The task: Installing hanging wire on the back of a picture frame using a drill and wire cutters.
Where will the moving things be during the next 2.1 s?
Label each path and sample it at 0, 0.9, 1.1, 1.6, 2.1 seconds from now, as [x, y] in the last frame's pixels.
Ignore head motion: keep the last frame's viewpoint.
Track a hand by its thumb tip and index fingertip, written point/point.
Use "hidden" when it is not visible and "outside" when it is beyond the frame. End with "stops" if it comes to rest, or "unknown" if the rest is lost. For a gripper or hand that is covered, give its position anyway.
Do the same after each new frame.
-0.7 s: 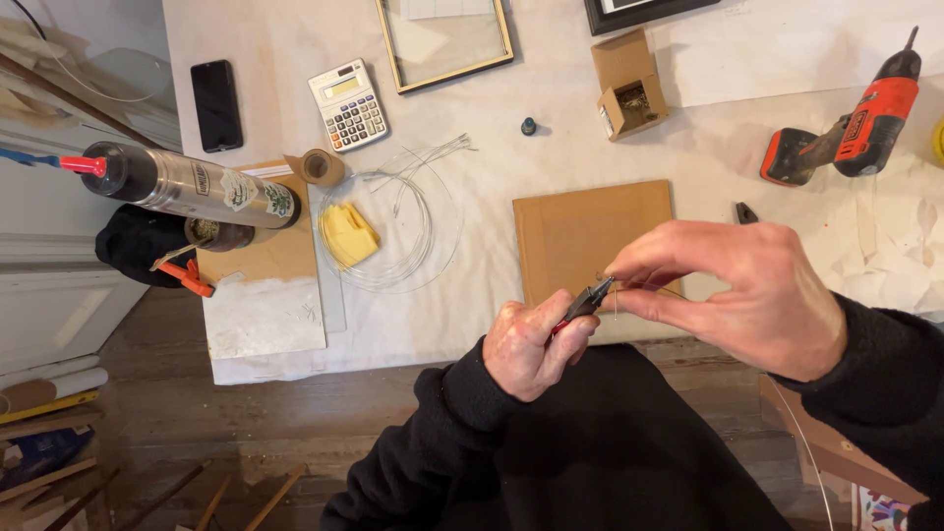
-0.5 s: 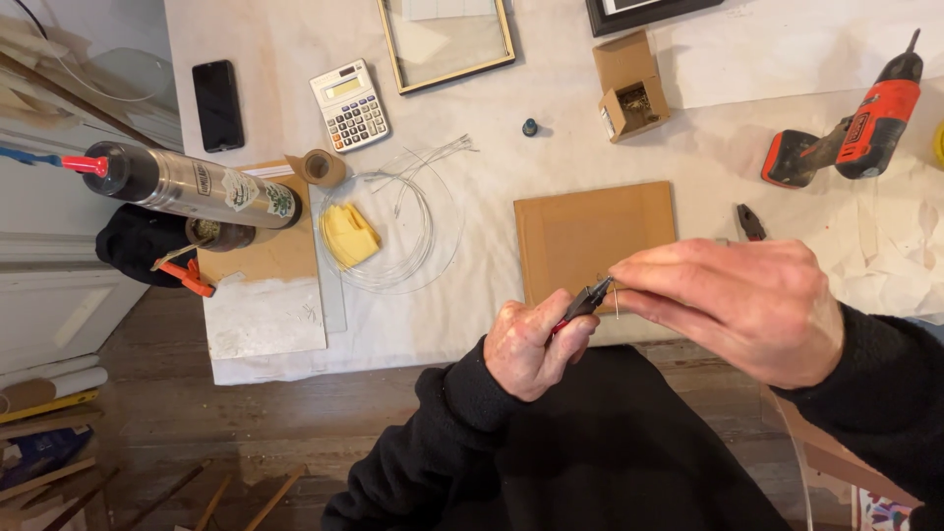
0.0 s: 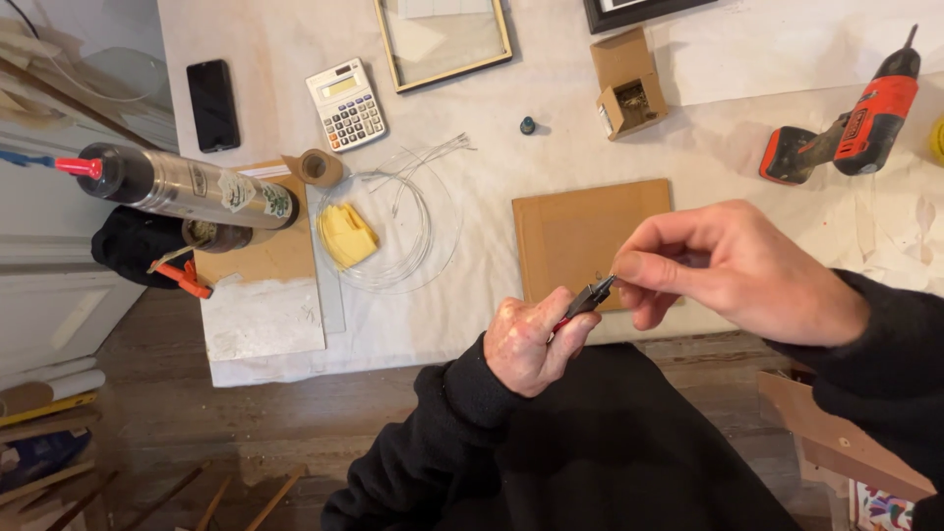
length of thin hanging wire: [618, 285] [781, 447] [620, 285] [621, 285] [620, 274]
right hand: [634, 263]/[620, 277] [658, 272]/[627, 237] [637, 273]/[634, 269] [623, 299]/[624, 268] [636, 285]/[635, 259]

